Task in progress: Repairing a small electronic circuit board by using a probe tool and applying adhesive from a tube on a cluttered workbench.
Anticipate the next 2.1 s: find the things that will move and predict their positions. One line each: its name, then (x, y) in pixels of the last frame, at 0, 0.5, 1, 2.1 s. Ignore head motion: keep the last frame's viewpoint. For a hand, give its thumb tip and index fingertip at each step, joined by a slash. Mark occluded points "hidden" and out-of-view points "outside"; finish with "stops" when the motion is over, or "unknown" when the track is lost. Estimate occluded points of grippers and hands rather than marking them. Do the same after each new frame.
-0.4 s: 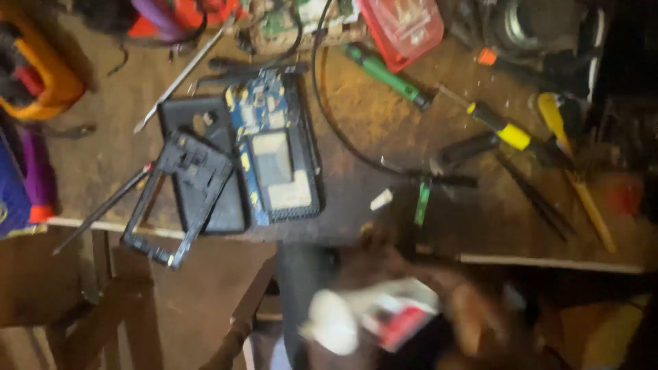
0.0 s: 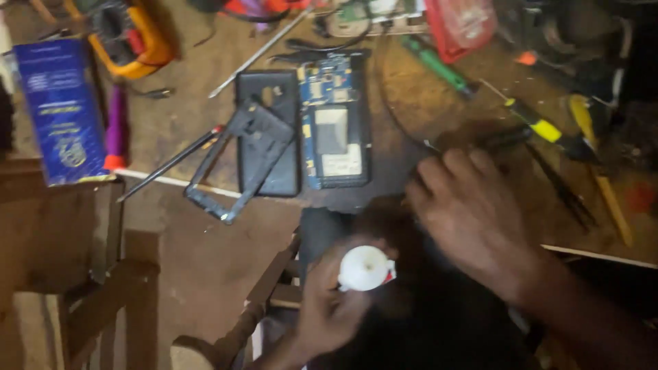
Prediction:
white adhesive tube with red label: (366, 269) (383, 284) (386, 283) (407, 295)
small white tube cap: (418, 208) (432, 278) (425, 277) hidden
left hand: (371, 276)/(380, 245) (405, 295)/(399, 265) (409, 296)/(404, 267) (401, 296)/(406, 262)
right hand: (419, 203)/(427, 199) (442, 292)/(426, 275) (434, 283)/(416, 273) (426, 298)/(444, 310)

